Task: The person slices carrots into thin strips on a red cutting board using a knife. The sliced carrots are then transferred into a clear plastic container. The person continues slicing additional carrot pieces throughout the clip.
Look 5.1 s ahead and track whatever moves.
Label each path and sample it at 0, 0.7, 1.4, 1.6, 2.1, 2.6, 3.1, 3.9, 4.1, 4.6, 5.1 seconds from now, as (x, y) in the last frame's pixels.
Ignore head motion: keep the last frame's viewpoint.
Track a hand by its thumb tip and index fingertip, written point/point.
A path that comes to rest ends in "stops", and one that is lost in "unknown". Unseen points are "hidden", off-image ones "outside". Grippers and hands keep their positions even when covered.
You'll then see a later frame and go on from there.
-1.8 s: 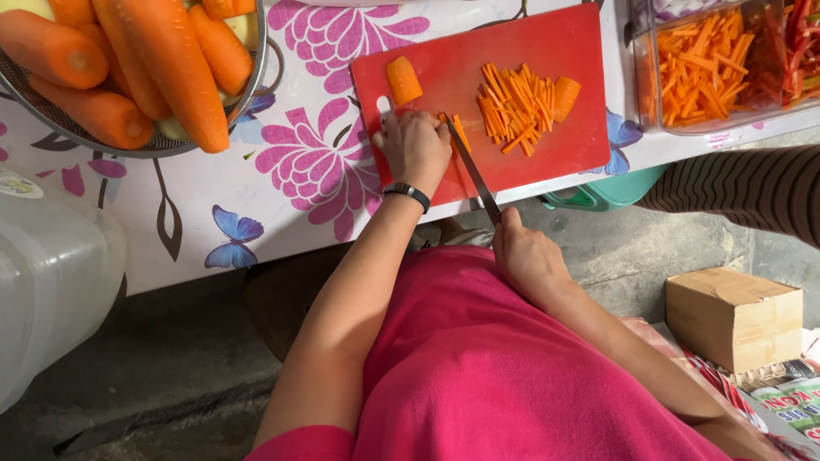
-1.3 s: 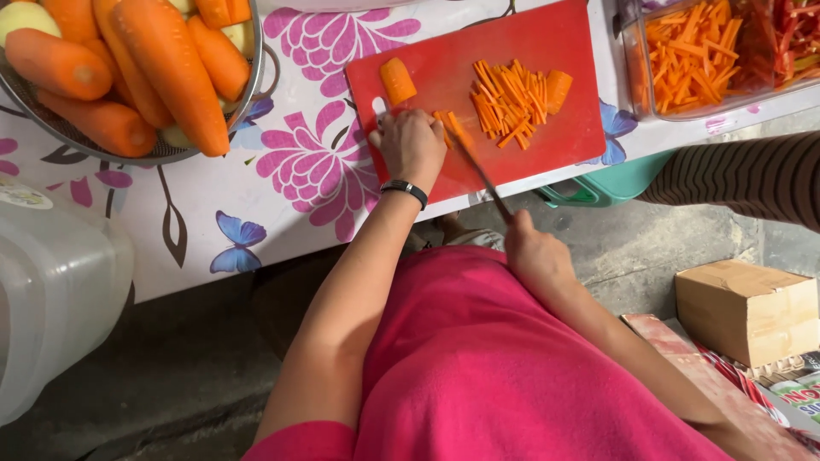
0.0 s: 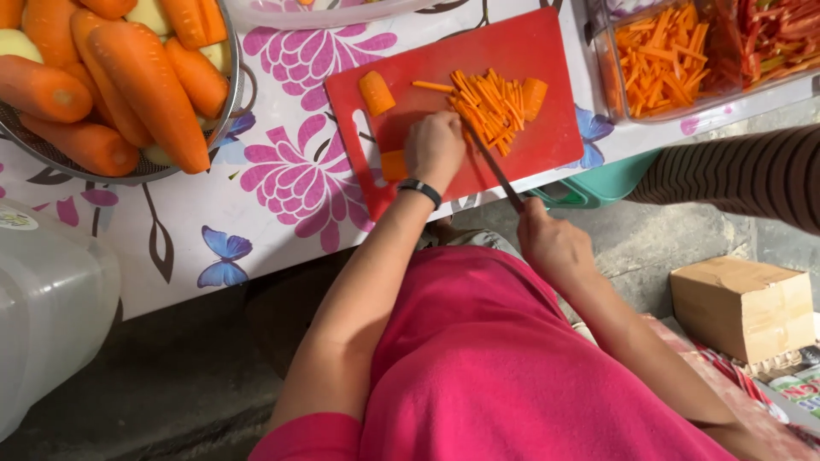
kitchen knife: (505, 183) (610, 167) (532, 158) (488, 162) (487, 167) (485, 173) (465, 169) (460, 161) (461, 160) (461, 165) (456, 166)
tapered carrot piece: (533, 99) (533, 99) (449, 95) (413, 117) (422, 133) (432, 120) (415, 128) stops
left hand: (454, 122)/(456, 124) (516, 116)/(517, 92) (454, 97)/(441, 82) (421, 126)/(412, 115) (421, 124)/(418, 110) (440, 140)/(423, 118) (407, 120)/(404, 110) (422, 120)/(415, 112) (418, 121)/(413, 115) (412, 123)/(408, 117) (411, 120)/(408, 115)
right hand: (522, 220)/(530, 216) (636, 205)/(630, 184) (562, 195)/(560, 178) (510, 191)/(514, 184) (506, 198)/(511, 192) (508, 209)/(511, 202) (480, 196)/(488, 194) (478, 194)/(478, 188) (483, 196)/(480, 187) (480, 203)/(481, 194) (477, 205)/(474, 193)

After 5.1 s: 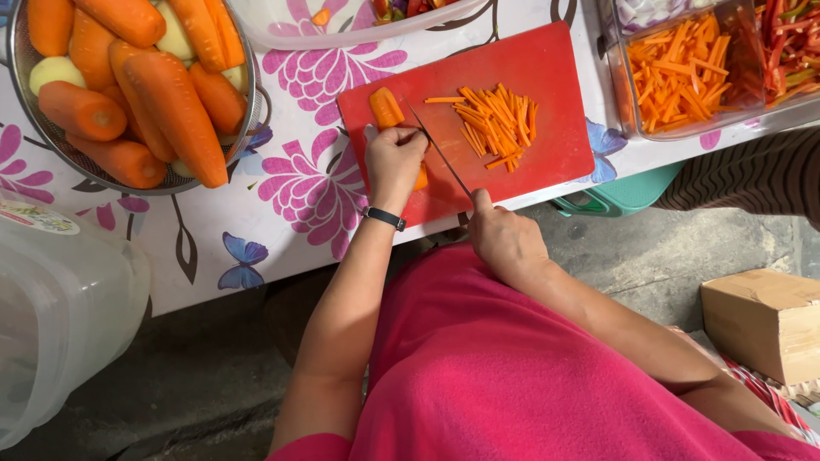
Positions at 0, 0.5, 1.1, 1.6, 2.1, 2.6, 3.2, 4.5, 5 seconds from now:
kitchen knife: (461, 183) (455, 174) (452, 174) (457, 181) (487, 190) (460, 196) (463, 196) (456, 197) (454, 199)
left hand: (419, 138)/(416, 132) (424, 138)/(420, 134) (424, 141)/(421, 134) (413, 141)/(405, 127) (428, 164)/(425, 133) (436, 160)/(429, 135) (432, 157)/(426, 135) (428, 157)/(425, 142) (425, 156)/(424, 149)
right hand: (481, 222)/(479, 209) (475, 214)/(475, 200) (470, 211)/(471, 203) (484, 217)/(483, 207) (507, 221)/(510, 205) (483, 237)/(466, 185) (482, 238)/(465, 187) (477, 241)/(459, 191) (475, 245)/(459, 194)

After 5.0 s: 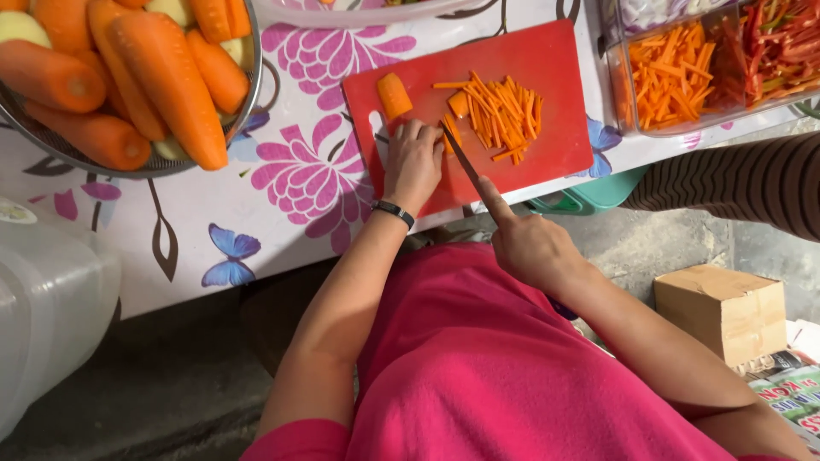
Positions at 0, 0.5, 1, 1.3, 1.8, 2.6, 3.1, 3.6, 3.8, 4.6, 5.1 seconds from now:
kitchen knife: (480, 187) (537, 202) (598, 165) (623, 141) (552, 186) (500, 180) (502, 215) (481, 175) (494, 220) (491, 228) (462, 184)
small carrot slice: (460, 104) (460, 104) (460, 104) (484, 97) (453, 123) (446, 137) (441, 133) (438, 138) stops
left hand: (440, 145)/(439, 137) (455, 147)/(445, 128) (531, 120)/(522, 94) (476, 111)/(463, 97) (433, 130)/(436, 120) (443, 137)/(440, 124) (439, 138)/(433, 128) stops
right hand: (504, 233)/(484, 182) (568, 232)/(542, 189) (628, 208)/(607, 162) (660, 190)/(634, 142) (586, 212)/(554, 174) (528, 215)/(510, 172) (527, 261)/(506, 210) (501, 215)/(483, 169) (515, 267)/(500, 217) (515, 277)/(497, 226) (484, 225)/(467, 177)

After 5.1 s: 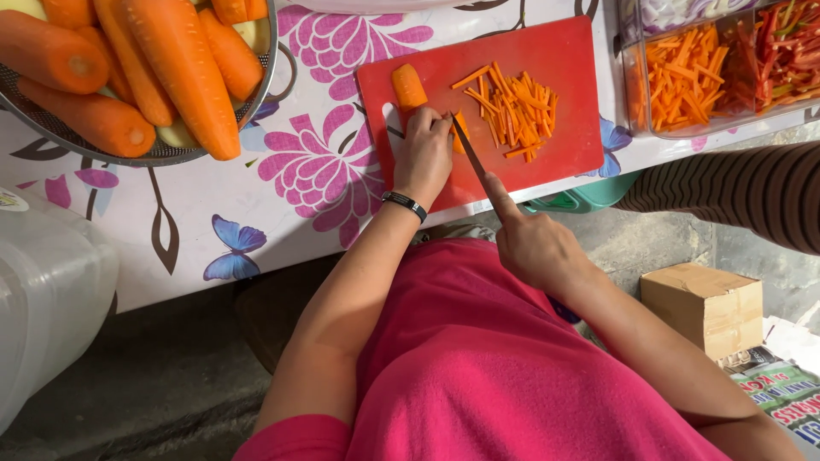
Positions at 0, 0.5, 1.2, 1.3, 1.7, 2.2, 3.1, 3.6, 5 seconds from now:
kitchen knife: (487, 183) (499, 190) (508, 231) (498, 209) (483, 187) (546, 201) (567, 168) (496, 171) (515, 183)
flat carrot slab: (433, 164) (433, 164) (433, 164) (433, 164) (433, 164) (433, 164) (433, 164) (433, 170) (470, 135)
small carrot slice: (457, 132) (458, 133) (460, 132) (461, 130) (458, 131) (467, 127) (498, 119) hidden hidden
left hand: (450, 135)/(448, 124) (448, 132)/(447, 124) (448, 133)/(447, 125) (449, 135)/(447, 124) (445, 131)/(444, 127) (468, 126)/(456, 118) (489, 108)/(483, 94) (428, 190)/(424, 153) (470, 152)/(469, 114)
right hand: (509, 226)/(491, 176) (522, 244)/(502, 188) (532, 272)/(515, 225) (524, 263)/(509, 210) (505, 239)/(491, 183) (570, 241)/(551, 194) (600, 210)/(578, 162) (521, 210)/(503, 165) (535, 222)/(527, 171)

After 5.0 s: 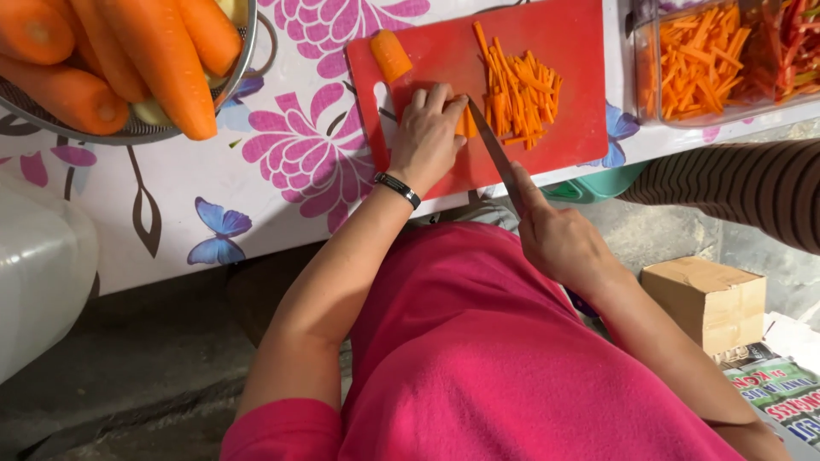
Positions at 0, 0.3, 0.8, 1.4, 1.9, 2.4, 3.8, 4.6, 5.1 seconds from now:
kitchen knife: (507, 173) (500, 170) (507, 168) (510, 200) (501, 165) (517, 217) (517, 212) (493, 171) (511, 208)
left hand: (463, 139)/(463, 97) (462, 138)/(462, 98) (457, 130)/(458, 104) (455, 127)/(456, 102) (457, 129)/(457, 102) (456, 130)/(459, 101) (454, 128)/(455, 101) (451, 130)/(452, 102) (453, 123)/(456, 101)
right hand: (527, 215)/(521, 160) (516, 220)/(504, 158) (525, 214)/(513, 166) (531, 252)/(512, 191) (519, 209)/(509, 161) (539, 259)/(527, 215) (539, 258)/(519, 206) (512, 215)/(499, 166) (531, 253)/(520, 203)

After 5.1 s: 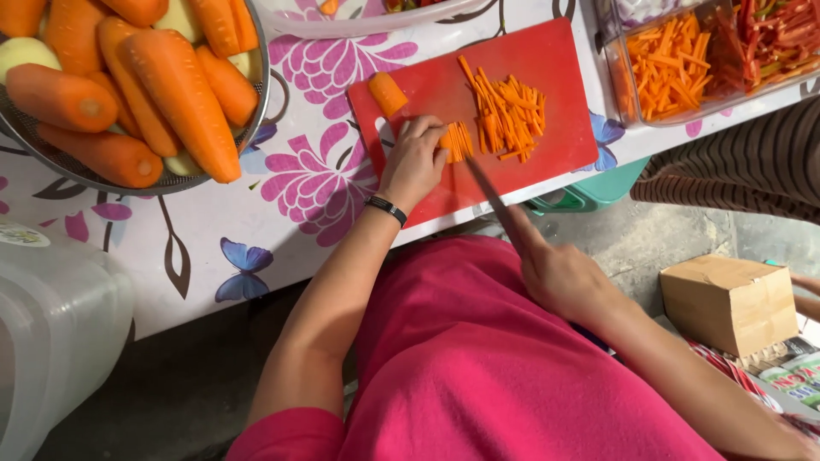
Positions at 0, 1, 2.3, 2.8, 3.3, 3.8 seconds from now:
kitchen knife: (506, 219) (482, 192) (480, 188) (577, 177) (558, 153) (653, 118)
pile of carrot strips: (509, 115) (509, 115) (509, 115) (509, 115) (511, 94) (575, 52)
flat carrot slab: (454, 142) (453, 143) (453, 141) (476, 133) hidden hidden
left hand: (445, 149)/(445, 130) (443, 150)/(441, 133) (440, 136)/(437, 137) (491, 144)/(462, 105) (552, 93)/(513, 67) (621, 52)/(610, 25)
right hand: (530, 258)/(514, 213) (502, 229)/(486, 187) (501, 226)/(485, 183) (591, 215)/(581, 167) (560, 164)/(547, 130) (666, 139)/(643, 97)

